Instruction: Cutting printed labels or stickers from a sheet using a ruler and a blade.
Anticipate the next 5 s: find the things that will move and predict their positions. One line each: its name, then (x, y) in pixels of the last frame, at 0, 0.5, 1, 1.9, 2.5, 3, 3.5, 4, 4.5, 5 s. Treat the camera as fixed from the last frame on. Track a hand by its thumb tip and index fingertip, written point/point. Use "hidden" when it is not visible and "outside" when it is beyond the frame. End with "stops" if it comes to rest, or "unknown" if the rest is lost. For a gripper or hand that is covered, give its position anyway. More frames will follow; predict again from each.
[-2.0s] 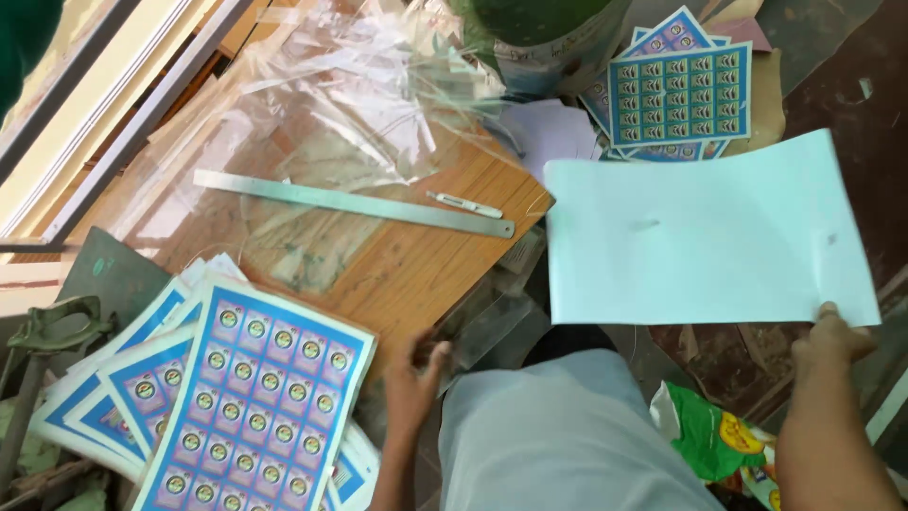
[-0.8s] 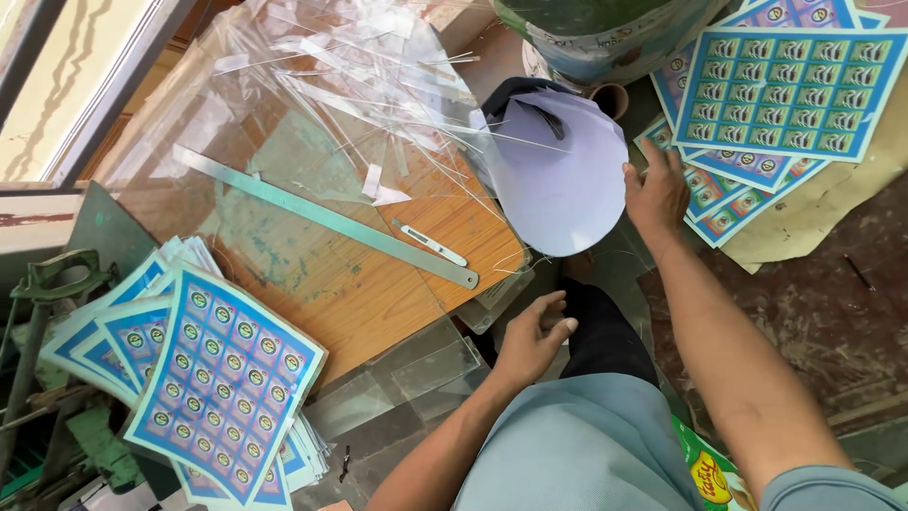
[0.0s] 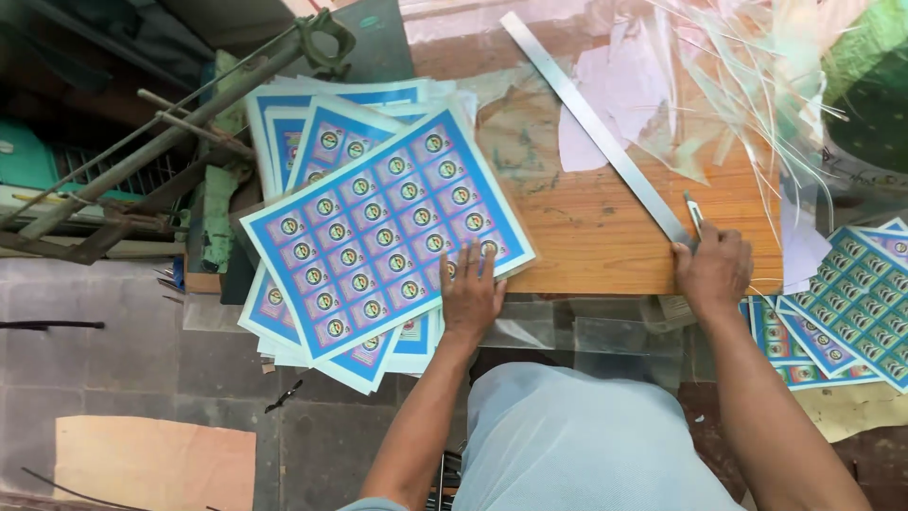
laminated blue and pink label sheet: (386, 231) (338, 184) (50, 302) (42, 409) outside outside (242, 398) (447, 193) (451, 203) (441, 203)
left hand: (503, 282)/(485, 248) (395, 261)/(394, 233) outside/(17, 441) outside outside outside unknown
right hand: (671, 250)/(701, 227) (681, 248)/(703, 244) (687, 250)/(720, 235) (390, 299)/(362, 258) (409, 300)/(393, 265) (392, 296)/(373, 264) (631, 216)/(656, 180) (586, 221)/(595, 199) (583, 237)/(586, 204) (657, 225)/(685, 206)

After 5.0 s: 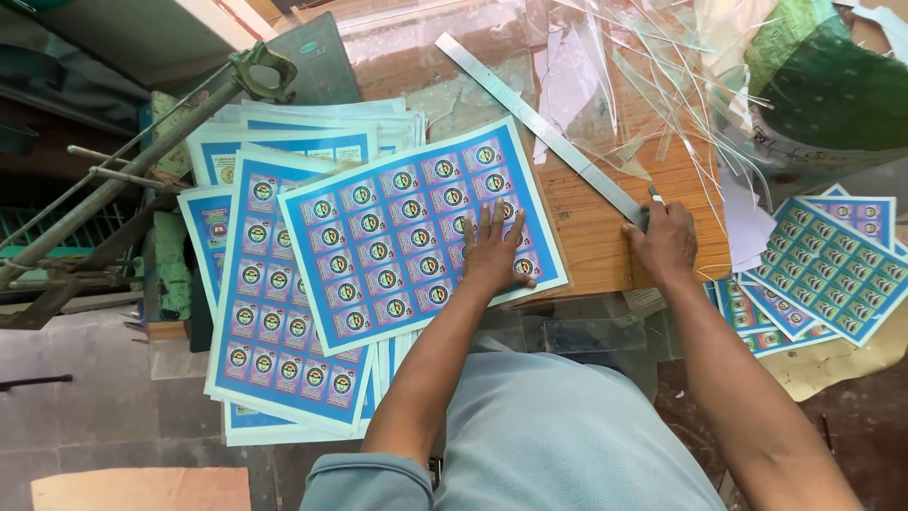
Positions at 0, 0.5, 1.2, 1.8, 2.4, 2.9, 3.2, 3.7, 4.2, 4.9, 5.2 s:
steel ruler: (550, 138) (527, 140) (522, 158) (530, 178) (531, 172) (527, 172) (528, 160) (528, 157) (518, 175) (520, 188) (518, 189)
white craft knife: (657, 202) (657, 202) (657, 202) (657, 202) (657, 202) (657, 202) (657, 202) (657, 202) (657, 202) (547, 194) (509, 140)
laminated blue and pink label sheet: (421, 234) (424, 236) (431, 242) (440, 236) (440, 234) (437, 239) (439, 238) (433, 231) (418, 239) (413, 244) (414, 246)
left hand: (535, 287)/(523, 209) (532, 240)/(518, 186) (533, 221)/(510, 148) (547, 241)/(517, 153) (547, 238)/(516, 151) (545, 240)/(514, 154) (547, 234)/(519, 158) (549, 240)/(518, 156) (542, 243)/(503, 161) (537, 246)/(502, 164) (536, 246)/(502, 165)
right hand: (628, 222)/(649, 200) (586, 231)/(596, 219) (559, 283)/(569, 252) (576, 310)/(583, 284) (576, 310)/(582, 281) (572, 311)/(579, 282) (576, 307)/(583, 278) (571, 307)/(578, 281) (650, 255)/(667, 245) (554, 212)/(555, 184) (514, 164)/(513, 137)

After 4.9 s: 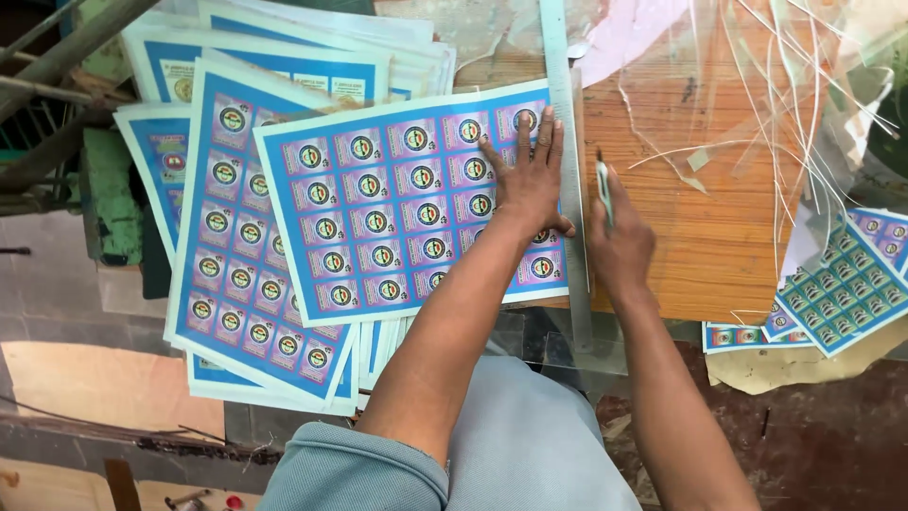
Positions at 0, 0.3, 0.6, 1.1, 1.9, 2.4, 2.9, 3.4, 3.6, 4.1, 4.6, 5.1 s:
steel ruler: (570, 163) (568, 165) (567, 167) (569, 165) (572, 170) (572, 192) (567, 166) (564, 158) (560, 159) (560, 153) (558, 158) (547, 140)
white craft knife: (604, 192) (578, 100) (574, 90) (574, 97) (593, 279) (598, 347) (707, 208) stops
laminated blue and pink label sheet: (418, 203) (420, 206) (419, 202) (419, 198) (422, 200) (423, 207) (436, 190) (441, 183) (440, 187) (440, 197) (435, 195) (438, 185)
thin clear laminate strip: hidden hidden hidden hidden hidden hidden (599, 180) (612, 218) (811, 235) hidden hidden hidden
left hand: (569, 239)/(554, 121) (567, 239)/(554, 122) (564, 236)/(555, 120) (567, 235)/(555, 119) (574, 242)/(560, 122) (574, 244)/(560, 123) (568, 244)/(559, 127) (566, 248)/(554, 131) (563, 252)/(552, 137) (573, 236)/(556, 125) (570, 200)/(546, 86) (560, 192)/(535, 73)
right hand: (603, 203)/(616, 168) (570, 125)/(581, 86) (567, 118)/(578, 80) (563, 128)/(578, 93) (590, 300)/(595, 266) (599, 364)/(602, 330) (627, 273)/(653, 254) (626, 237)/(630, 247) (830, 322)/(824, 327) (738, 444)/(741, 440) (796, 359)/(807, 362) (555, 81)/(580, 83)

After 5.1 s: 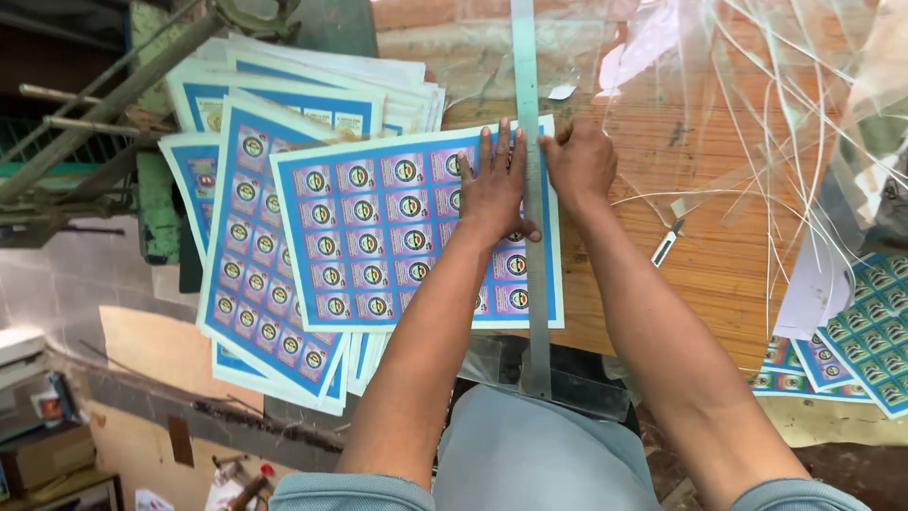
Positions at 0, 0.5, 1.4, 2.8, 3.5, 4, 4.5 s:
steel ruler: (532, 192) (533, 205) (574, 182) (545, 203) stops
laminated blue and pink label sheet: (418, 227) (417, 232) (442, 213) (411, 256) (435, 240) (284, 400) (452, 120)
left hand: (536, 245)/(518, 132) (536, 253)/(522, 138) (359, 259)/(292, 247) (304, 286)/(300, 282) (306, 267)/(303, 254) (344, 228)/(308, 187) (263, 259)/(298, 218)
right hand: (539, 140)/(564, 143) (789, 116)/(781, 114) (551, 359)/(590, 346) (431, 285)/(424, 245) (350, 179)/(351, 144) (332, 379)/(316, 365) (736, 121)/(773, 91)

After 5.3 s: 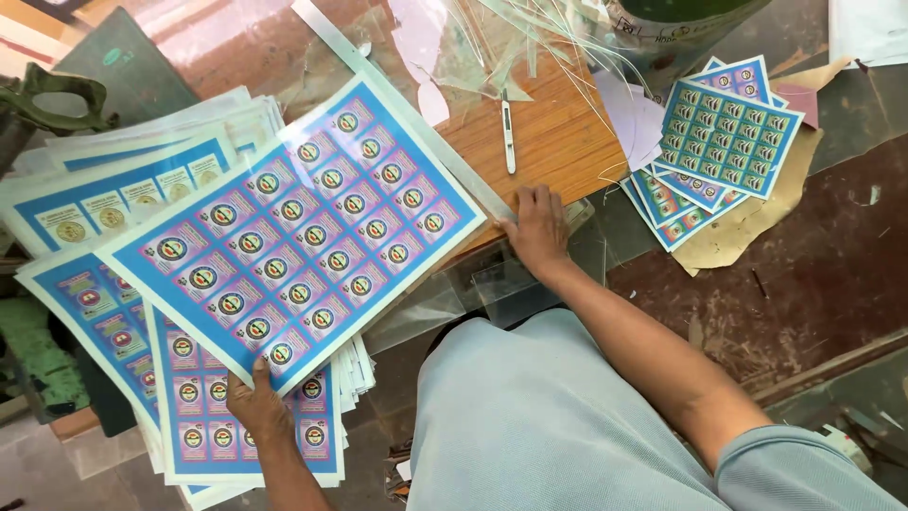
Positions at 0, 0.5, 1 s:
steel ruler: (409, 116) (428, 122) (431, 107)
laminated blue and pink label sheet: (295, 234) (351, 246) (366, 240)
left hand: (263, 358)/(252, 349) (289, 351)/(232, 353) (443, 262)/(402, 210)
right hand: (501, 221)/(515, 197) (522, 203)/(534, 185) (549, 167)/(548, 157)

